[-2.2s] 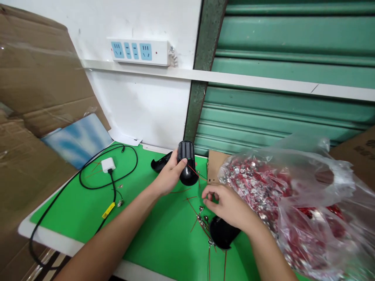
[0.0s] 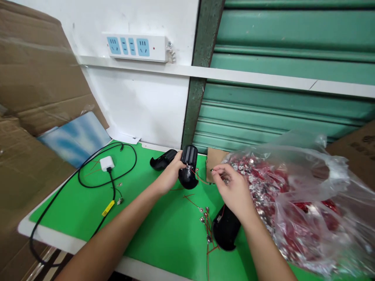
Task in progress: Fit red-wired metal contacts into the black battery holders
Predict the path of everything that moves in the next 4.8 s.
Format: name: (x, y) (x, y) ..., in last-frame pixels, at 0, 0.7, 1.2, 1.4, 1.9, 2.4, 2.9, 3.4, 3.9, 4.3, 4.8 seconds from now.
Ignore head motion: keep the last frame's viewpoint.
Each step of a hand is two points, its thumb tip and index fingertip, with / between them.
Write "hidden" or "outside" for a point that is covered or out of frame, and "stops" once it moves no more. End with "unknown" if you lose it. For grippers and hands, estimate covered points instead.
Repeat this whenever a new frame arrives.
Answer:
black battery holder: (189, 166) (198, 179) (197, 179) (197, 179) (195, 176) (196, 175) (198, 176) (199, 176) (199, 175) (198, 176) (197, 178)
red-wired metal contact: (213, 171) (202, 178) (201, 179) (200, 179) (196, 180) (200, 184) stops
left hand: (186, 166)/(191, 153) (198, 175)/(205, 165) (197, 174)/(205, 164) (197, 174)/(204, 164) (193, 171)/(198, 170) (201, 174)/(201, 166) (204, 175)/(203, 168) (203, 175)/(202, 170) (203, 174)/(202, 170) (201, 176)/(201, 170) (205, 176)/(204, 165)
right hand: (213, 172)/(211, 172) (206, 178)/(202, 180) (204, 178)/(203, 182) (203, 178)/(202, 182) (199, 181)/(197, 181) (206, 174)/(210, 156) (203, 177)/(206, 156) (203, 176)/(207, 156) stops

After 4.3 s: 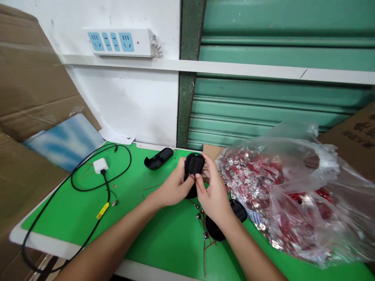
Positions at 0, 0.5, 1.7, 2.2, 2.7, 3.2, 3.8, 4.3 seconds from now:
black battery holder: (193, 173) (191, 175) outside hidden hidden hidden hidden hidden
black battery holder: (223, 222) (223, 222) (223, 222) (223, 222) (223, 222) (224, 219) (198, 178) (192, 179)
small metal contact plate: hidden hidden hidden hidden (234, 166) (238, 165) (207, 167) (200, 175)
left hand: (195, 173)/(195, 167) (199, 172)/(199, 162) outside unknown
right hand: (197, 172)/(200, 152) (200, 171)/(199, 153) (200, 164)/(198, 163) (228, 155)/(222, 156) (247, 155)/(238, 155) (253, 154)/(241, 155) (205, 164)/(206, 159) (198, 168)/(201, 164)

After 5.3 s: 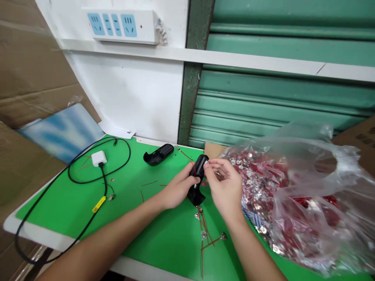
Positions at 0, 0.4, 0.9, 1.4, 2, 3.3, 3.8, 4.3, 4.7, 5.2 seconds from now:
black battery holder: (197, 179) (198, 179) (193, 172) stops
small metal contact plate: (206, 164) (205, 165) hidden hidden hidden hidden (192, 175) hidden hidden hidden
left hand: (199, 179)/(206, 168) (198, 183)/(207, 169) (193, 173)/(199, 162) (195, 175)/(203, 162) (195, 175)/(204, 161) (190, 175)/(198, 161) (193, 171)/(200, 163) stops
right hand: (204, 162)/(207, 163) (202, 163)/(206, 163) (200, 170)/(194, 161) (199, 172)/(197, 156) (199, 171)/(197, 157) (202, 169)/(200, 161) (199, 171)/(204, 147) (195, 174)/(200, 150) stops

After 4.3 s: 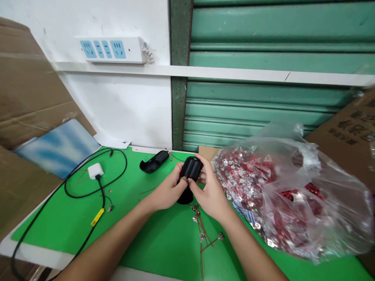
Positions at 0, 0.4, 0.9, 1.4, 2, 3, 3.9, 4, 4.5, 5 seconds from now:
black battery holder: (189, 179) (189, 177) (189, 179) (188, 179) (187, 180) (188, 180) (187, 178) (182, 173) (170, 163) (185, 174)
small metal contact plate: hidden hidden hidden hidden hidden (186, 180) (184, 176) (178, 171) (167, 162) hidden
left hand: (189, 176)/(194, 169) (189, 175)/(194, 168) (189, 176)/(194, 169) (186, 176)/(191, 170) (186, 179)/(192, 169) (191, 180)/(197, 167) (187, 168)/(193, 166) (181, 159)/(188, 161) (166, 149)/(177, 151) (188, 171)/(190, 164)
right hand: (190, 178)/(193, 155) (189, 178)/(194, 155) (189, 178)/(194, 156) (189, 178)/(192, 156) (191, 175)/(193, 156) (193, 174)/(193, 155) (192, 172)/(194, 154) (192, 172)/(190, 164) (195, 185)/(186, 182) (201, 173)/(196, 165)

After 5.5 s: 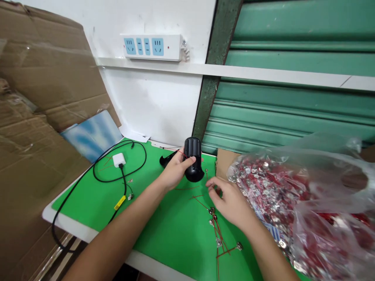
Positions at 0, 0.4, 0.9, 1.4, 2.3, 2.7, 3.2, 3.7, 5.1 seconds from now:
black battery holder: (193, 159) (193, 159) (194, 163) (195, 168) (196, 175) (201, 177) (202, 179) (202, 180) (205, 179)
red-wired metal contact: (207, 173) (207, 173) (207, 173) (210, 173) (215, 173) (215, 171) (210, 176) (208, 178) (209, 181)
left hand: (201, 157)/(196, 149) (200, 156)/(195, 147) (202, 160)/(198, 153) (203, 163)/(199, 157) (208, 169)/(208, 173) (212, 170)/(213, 173) (209, 169)/(208, 177) (212, 170)/(206, 178) (208, 178)/(209, 166)
right hand: (211, 188)/(205, 189) (213, 184)/(210, 184) (207, 180)/(207, 179) (212, 182)/(209, 183) (221, 174)/(219, 176) (217, 170)/(217, 173) (217, 175)/(214, 177) (214, 177)/(212, 179) (214, 178)/(214, 162)

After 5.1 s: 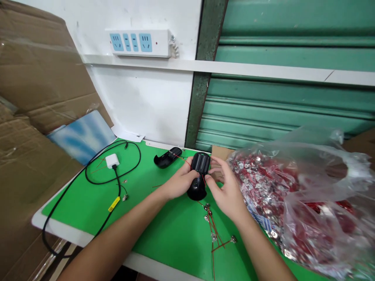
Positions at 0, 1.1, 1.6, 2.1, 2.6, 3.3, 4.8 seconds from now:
black battery holder: (199, 176) (200, 175) (200, 175) (199, 176) (200, 179) (201, 180) outside
left hand: (202, 175)/(203, 163) (207, 172)/(207, 160) (204, 173)/(207, 160) (204, 174)/(208, 163) (210, 176)/(207, 160) (212, 180)/(207, 162) outside
right hand: (208, 175)/(208, 158) (205, 176)/(208, 157) (203, 175)/(208, 157) (206, 173)/(207, 157) (207, 174)/(207, 158) (207, 174)/(207, 159) (216, 166)/(208, 163)

